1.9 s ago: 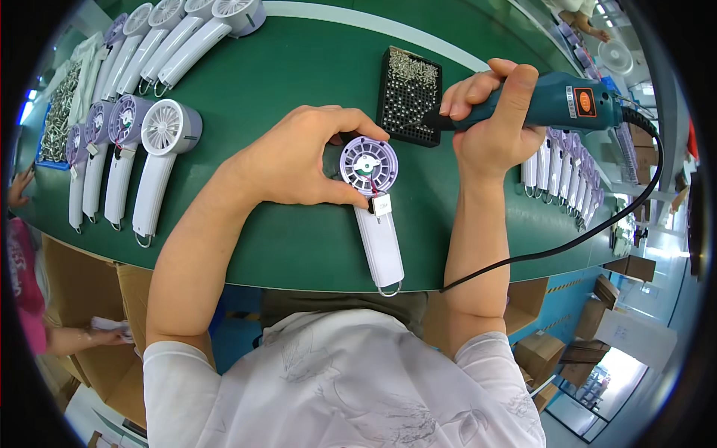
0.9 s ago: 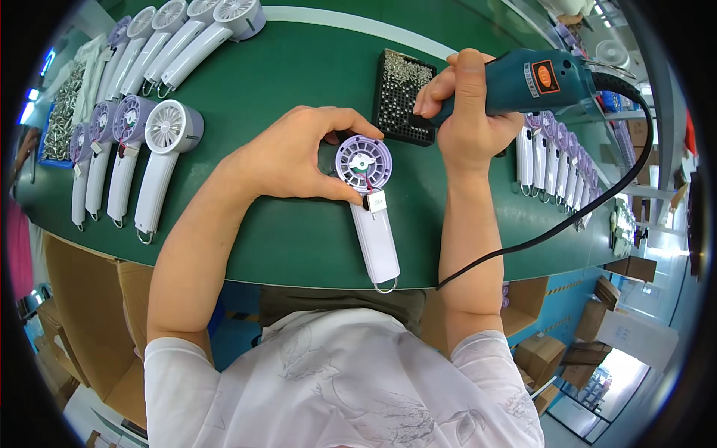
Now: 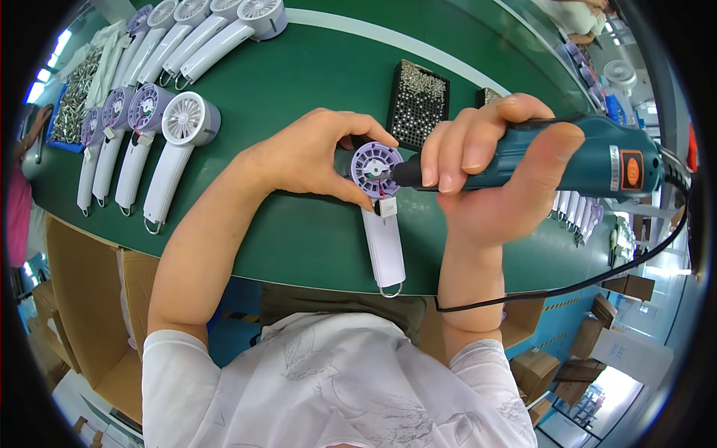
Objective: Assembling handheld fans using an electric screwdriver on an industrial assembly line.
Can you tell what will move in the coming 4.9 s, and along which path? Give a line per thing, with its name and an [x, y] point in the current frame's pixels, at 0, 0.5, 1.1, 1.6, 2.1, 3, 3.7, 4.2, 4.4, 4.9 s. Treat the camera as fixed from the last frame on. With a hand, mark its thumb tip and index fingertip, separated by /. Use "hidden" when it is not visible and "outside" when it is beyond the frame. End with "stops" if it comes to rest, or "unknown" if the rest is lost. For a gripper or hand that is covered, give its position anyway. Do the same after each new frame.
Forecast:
teal electric screwdriver: [549, 157] [532, 142] [450, 149] [574, 152] [540, 130] [507, 98] [576, 167] [560, 165] [551, 159] [492, 119]
right hand: [591, 149]/[513, 93] [540, 126]/[464, 92] [349, 153]/[366, 154] [573, 125]/[543, 100] [506, 95]/[491, 89] [439, 75]/[443, 77] [603, 152]/[549, 99] [543, 143]/[510, 115] [488, 128]/[477, 117] [398, 121]/[408, 121]

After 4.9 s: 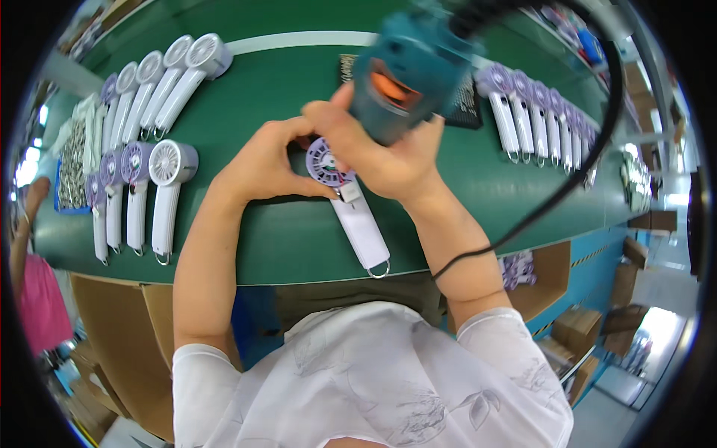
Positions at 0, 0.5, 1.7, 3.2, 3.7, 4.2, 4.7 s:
teal electric screwdriver: [403, 81] [518, 76] [455, 231] [601, 253] [592, 214] [591, 210] [610, 206]
white and purple handheld fan: [351, 204] [335, 196] [330, 166] [620, 219] [606, 185] [602, 169] [602, 169]
left hand: [330, 195]/[334, 139] [319, 190]/[325, 132] [306, 159]/[301, 97] [387, 259]/[398, 216] [391, 257]/[398, 217] [403, 253]/[412, 223] [186, 203]/[166, 196]
right hand: [314, 116]/[326, 112] [441, 148]/[426, 120] [412, 265]/[419, 233] [604, 231]/[602, 236] [595, 197]/[593, 200] [594, 185]/[591, 185] [612, 189]/[608, 187]

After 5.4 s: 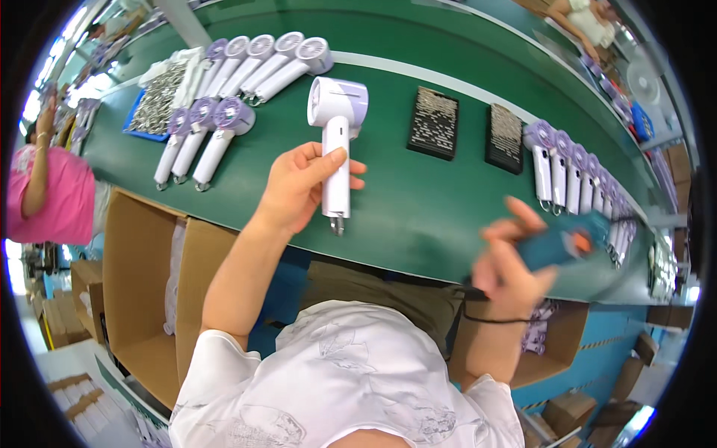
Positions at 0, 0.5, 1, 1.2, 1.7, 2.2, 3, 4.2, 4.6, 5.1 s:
teal electric screwdriver: [543, 249] [459, 220] [482, 203] [569, 172] [539, 127] [537, 130] [528, 116] [505, 149] [493, 144] [480, 146]
white and purple handheld fan: [336, 146] [383, 143] [377, 133] [374, 110] [394, 121] [390, 120] [393, 123] [401, 131] stops
left hand: [336, 151]/[342, 154] [401, 170]/[394, 147] [399, 169]/[396, 156] [398, 131]/[392, 131] [406, 141]/[403, 135] [405, 137]/[400, 136] [408, 140]/[399, 142] [416, 147]/[406, 151] stops
right hand: [494, 246]/[514, 202] [398, 231]/[428, 191] [444, 203]/[452, 182] [566, 150]/[537, 144] [531, 107]/[513, 101] [538, 111]/[515, 102] [510, 96]/[500, 99] [539, 164]/[483, 119] [499, 145]/[468, 118] [459, 143]/[450, 134]

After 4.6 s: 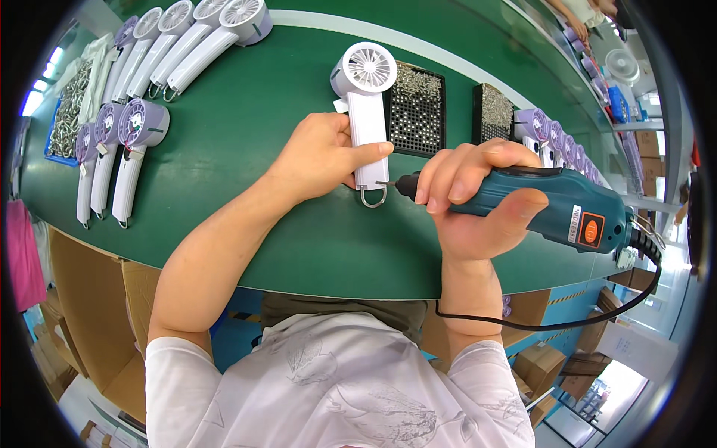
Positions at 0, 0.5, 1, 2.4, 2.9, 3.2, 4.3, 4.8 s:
teal electric screwdriver: [532, 202] [519, 209] [572, 203] [427, 122] [504, 128] [576, 142] [555, 140] [552, 132]
white and purple handheld fan: [367, 118] [371, 118] [354, 123] [383, 223] [387, 227] stops
left hand: [391, 147]/[375, 147] [389, 146]/[371, 150] [367, 171]/[330, 162] [371, 207]/[390, 139] [381, 215]/[391, 153] [383, 219]/[401, 161] stops
right hand: [546, 213]/[494, 142] [492, 203]/[466, 167] [573, 167]/[552, 141] [395, 154]/[406, 160] [462, 141]/[461, 135] [563, 110]/[542, 108] [542, 106]/[521, 105] [532, 99]/[513, 95]

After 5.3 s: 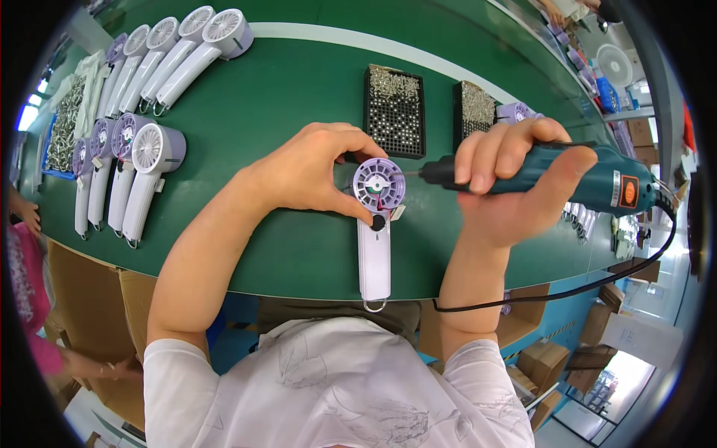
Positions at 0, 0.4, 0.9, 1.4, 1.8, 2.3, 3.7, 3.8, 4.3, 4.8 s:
teal electric screwdriver: [555, 175] [537, 179] [524, 165] [451, 148] [617, 188] [582, 169] [575, 148] [574, 146] [592, 188] [553, 234]
white and purple handheld fan: [375, 230] [375, 232] [376, 231] [375, 236] [372, 232] [373, 229] [376, 230] [376, 230] [394, 237] [396, 238]
left hand: [366, 216]/[382, 161] [368, 218]/[381, 163] [370, 214]/[381, 159] [363, 201]/[378, 154] [363, 220]/[378, 164] [360, 220]/[375, 161] [364, 217]/[379, 163] [364, 218]/[379, 163] [384, 224]/[398, 171] [386, 226]/[402, 171]
right hand: [592, 164]/[540, 119] [572, 173]/[498, 120] [424, 151]/[424, 133] [344, 173]/[362, 172] [606, 165]/[582, 141] [582, 139]/[560, 139] [562, 117]/[549, 123] [564, 117]/[550, 121] [622, 180]/[594, 147] [581, 253]/[548, 178]

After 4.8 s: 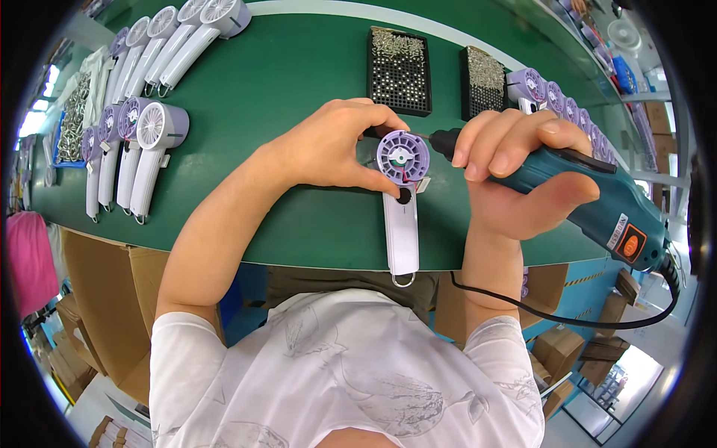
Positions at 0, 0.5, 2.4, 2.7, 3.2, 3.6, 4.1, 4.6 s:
teal electric screwdriver: [566, 188] [554, 176] [539, 84] [512, 48] [533, 66] [584, 144] [575, 145] [547, 152]
right hand: [599, 214]/[554, 121] [568, 192]/[516, 108] [519, 49]/[495, 47] [462, 24]/[458, 35] [497, 32]/[486, 35] [612, 128]/[563, 86] [563, 121]/[530, 97] [435, 131]/[447, 129]

